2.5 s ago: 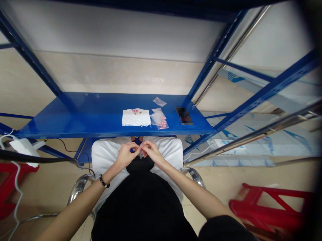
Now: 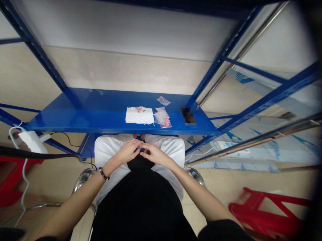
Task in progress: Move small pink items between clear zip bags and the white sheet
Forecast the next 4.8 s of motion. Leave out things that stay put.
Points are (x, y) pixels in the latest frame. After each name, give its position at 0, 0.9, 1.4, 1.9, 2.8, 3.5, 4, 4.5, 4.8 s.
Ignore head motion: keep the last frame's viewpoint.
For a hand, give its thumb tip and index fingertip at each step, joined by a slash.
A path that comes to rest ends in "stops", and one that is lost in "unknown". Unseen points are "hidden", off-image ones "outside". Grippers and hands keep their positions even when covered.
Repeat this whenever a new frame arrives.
small clear zip bag: (140, 149) (138, 147) (136, 145) (133, 140) (130, 137) (129, 142) stops
left hand: (140, 148)/(146, 145) (140, 153)/(142, 152) (136, 142)/(138, 144) (137, 137)/(141, 135) (138, 138)/(136, 137) (134, 130)/(136, 133) (134, 129)/(135, 133) (138, 136)/(137, 135) (139, 139)/(138, 137)
right hand: (142, 154)/(138, 151) (145, 161)/(139, 159) (148, 115)/(143, 111) (140, 109)/(140, 109) (129, 131)/(128, 131) (146, 106)/(144, 106) (142, 108)/(142, 108) (142, 105)/(141, 106) (130, 128)/(130, 129)

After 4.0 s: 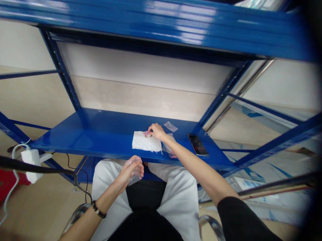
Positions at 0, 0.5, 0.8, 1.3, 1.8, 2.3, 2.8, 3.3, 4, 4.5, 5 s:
left hand: (141, 159)/(142, 163) (146, 168)/(144, 166) (146, 172)/(145, 169) (145, 170)/(144, 167) (145, 167)/(146, 168) (142, 163)/(143, 165) (144, 170)/(142, 168) (146, 169)/(144, 167) (141, 161)/(144, 165) (140, 161)/(143, 165) (147, 174)/(144, 174)
right hand: (149, 133)/(148, 133) (149, 131)/(149, 132) (138, 158)/(137, 159) (136, 162)/(134, 163) (152, 132)/(149, 132) (149, 133)/(148, 133) (134, 161)/(135, 162) (151, 132)/(149, 133) (148, 133)/(147, 133) (147, 133)/(146, 133) (136, 164)/(136, 165)

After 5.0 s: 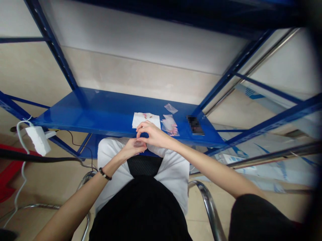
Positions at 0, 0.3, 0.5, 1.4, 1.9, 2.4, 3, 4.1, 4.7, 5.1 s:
small clear zip bag: (138, 145) (138, 147) (136, 147) (137, 146) (140, 151) (146, 157) (147, 143) (147, 143) (144, 140) (149, 138)
left hand: (148, 147)/(145, 148) (148, 147)/(146, 147) (144, 138)/(145, 141) (144, 138)/(145, 140) (149, 149)/(147, 149) (154, 156)/(155, 155) (151, 152)/(152, 145) (151, 155)/(151, 147) (150, 150)/(148, 144) (150, 149)/(147, 142)
right hand: (138, 139)/(138, 139) (140, 136)/(140, 137) (149, 112)/(147, 113) (147, 115)/(148, 115) (139, 141)/(140, 142) (152, 145)/(151, 147) (154, 144)/(155, 140) (152, 146)/(152, 147) (150, 150)/(149, 147) (152, 147)/(152, 144)

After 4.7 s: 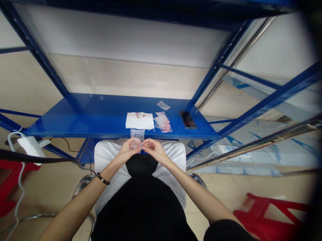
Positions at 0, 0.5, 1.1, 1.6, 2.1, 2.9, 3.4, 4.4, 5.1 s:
small clear zip bag: (137, 139) (141, 137) (140, 138) (140, 139) (141, 139) (140, 146) (141, 147) (144, 152) (142, 146)
left hand: (143, 148)/(141, 142) (142, 147)/(140, 140) (144, 147)/(142, 143) (144, 148)/(144, 149) (139, 141)/(141, 142) (138, 140)/(138, 143) (140, 143)/(140, 146) (142, 143)/(141, 147) (139, 140)/(139, 145)
right hand: (143, 148)/(142, 145) (145, 145)/(145, 142) (143, 148)/(142, 145) (143, 149)/(144, 148) (143, 150)/(143, 147) (144, 145)/(143, 146) (146, 143)/(145, 147) (146, 143)/(147, 149) (148, 141)/(148, 145)

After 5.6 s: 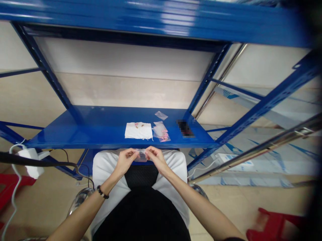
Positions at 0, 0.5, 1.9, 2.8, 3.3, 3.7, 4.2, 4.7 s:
small clear zip bag: (141, 155) (141, 162) (144, 166) (161, 130) stops
small clear zip bag: (161, 116) (161, 116) (161, 116) (161, 116) (162, 114) (146, 139) (146, 156) (144, 159)
left hand: (139, 152)/(139, 154) (141, 155)/(141, 159) (141, 156)/(141, 161) (151, 166)/(149, 171) (148, 161)/(145, 168) (137, 149)/(142, 154) (143, 155)/(141, 156) (141, 156)/(140, 158)
right hand: (146, 150)/(146, 154) (143, 155)/(143, 158) (143, 157)/(143, 162) (162, 120)/(162, 123) (163, 115)/(164, 116) (155, 137)/(154, 139) (150, 149)/(148, 151) (148, 161)/(139, 157)

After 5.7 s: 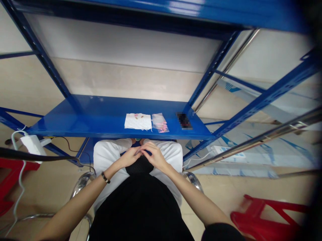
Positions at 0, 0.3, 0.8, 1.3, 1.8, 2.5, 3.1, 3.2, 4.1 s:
small clear zip bag: (140, 152) hidden hidden hidden hidden (130, 146) (129, 143) (129, 141) (127, 145)
left hand: (143, 153)/(146, 152) (142, 155)/(144, 153) (137, 153)/(139, 152) (141, 159)/(143, 158) (135, 146)/(134, 147) (137, 137)/(136, 140) (140, 144)/(138, 144) (138, 142)/(138, 141) (133, 135)/(136, 138)
right hand: (143, 151)/(140, 151) (142, 155)/(136, 153) (141, 161)/(134, 157) (140, 167)/(138, 166) (139, 148)/(134, 150) (138, 115)/(138, 115) (131, 137)/(130, 138) (130, 138)/(130, 139) (138, 115)/(137, 116)

